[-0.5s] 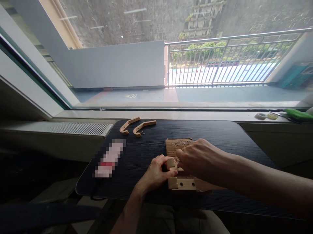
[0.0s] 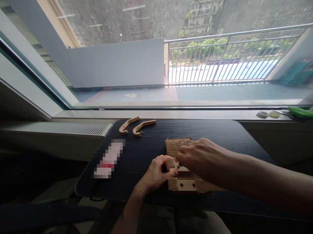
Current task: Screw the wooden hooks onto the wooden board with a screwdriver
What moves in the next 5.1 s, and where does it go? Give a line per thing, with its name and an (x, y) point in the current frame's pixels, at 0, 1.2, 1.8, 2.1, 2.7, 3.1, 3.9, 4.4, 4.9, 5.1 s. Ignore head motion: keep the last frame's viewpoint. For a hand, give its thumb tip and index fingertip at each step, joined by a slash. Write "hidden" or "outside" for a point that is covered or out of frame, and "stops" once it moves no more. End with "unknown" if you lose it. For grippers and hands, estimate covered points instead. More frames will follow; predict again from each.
right hand: (189, 164)/(187, 167) (188, 160)/(187, 164) (189, 162)/(185, 167) (188, 158)/(187, 164) (192, 163)/(188, 167) (195, 159)/(192, 166) (187, 163)/(186, 167) (186, 156)/(187, 159) (189, 160)/(189, 166) (186, 156)/(188, 158)

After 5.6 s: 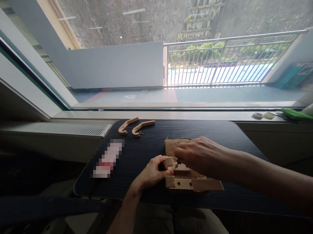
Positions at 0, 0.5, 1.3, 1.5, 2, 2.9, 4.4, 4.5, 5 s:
black-handled screwdriver: (179, 161) (177, 159) (177, 159) (177, 160) (194, 162) (189, 158) (191, 159) (191, 158) (183, 158)
right hand: (188, 158)/(186, 163) (180, 154)/(182, 157) (183, 155)/(184, 158) (178, 153)/(184, 154) (198, 158)/(204, 163) (195, 156)/(193, 159) (200, 158)/(195, 161) (199, 157)/(197, 160) (191, 157)/(191, 161)

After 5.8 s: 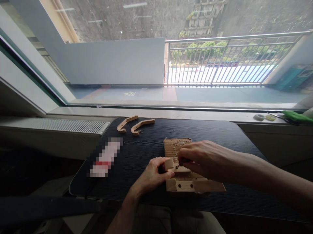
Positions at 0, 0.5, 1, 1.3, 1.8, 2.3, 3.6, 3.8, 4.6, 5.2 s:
right hand: (186, 164)/(188, 168) (182, 159)/(183, 159) (186, 159)/(188, 165) (184, 155)/(187, 159) (184, 156)/(187, 161) (189, 160)/(188, 162) (185, 153)/(188, 158) (181, 156)/(188, 158) (181, 154)/(186, 156) (187, 159)/(186, 165)

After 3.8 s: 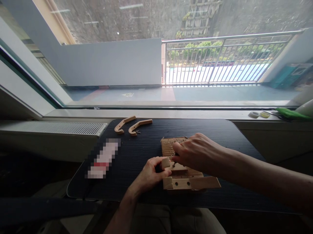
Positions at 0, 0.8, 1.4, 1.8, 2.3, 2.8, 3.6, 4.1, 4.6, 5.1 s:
black-handled screwdriver: (176, 158) (175, 158) (172, 159) (175, 160) (178, 155) (182, 151) (224, 137) (229, 132) (203, 149) (187, 159)
wooden board with two hooks attached: (179, 164) (178, 163) (178, 164) (179, 164) (179, 164) (180, 164) (198, 160) (184, 142) (165, 134) (169, 137)
left hand: (170, 171)/(172, 162) (170, 171)/(172, 162) (170, 171)/(172, 163) (170, 172)/(172, 163) (170, 171)/(171, 163) (164, 170)/(167, 157) (178, 153)/(182, 153) (178, 140)/(183, 138) (166, 138)/(169, 132) (169, 142)/(169, 139)
right hand: (177, 154)/(184, 156) (177, 152)/(182, 154) (183, 157)/(182, 163) (177, 153)/(180, 157) (174, 158)/(180, 161) (184, 139)/(192, 145) (244, 141)/(227, 138) (235, 144)/(228, 133) unknown

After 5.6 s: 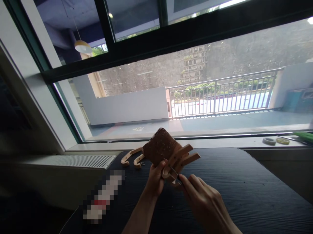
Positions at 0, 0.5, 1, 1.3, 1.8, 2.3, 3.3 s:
black-handled screwdriver: (180, 179) (168, 169) (171, 174) (173, 173) (173, 174) (175, 175) (175, 173)
wooden board with two hooks attached: (166, 154) (153, 152) (154, 151) (156, 152) stops
left hand: (166, 160)/(167, 157) (156, 157)/(156, 153) (157, 157)/(157, 152) (159, 159)/(159, 153) (161, 161)/(161, 155) stops
right hand: (188, 187)/(179, 180) (172, 172)/(167, 167) (171, 175)/(170, 170) (174, 174)/(171, 171) (173, 175)/(172, 175) (173, 175)/(173, 171) (175, 175)/(173, 171)

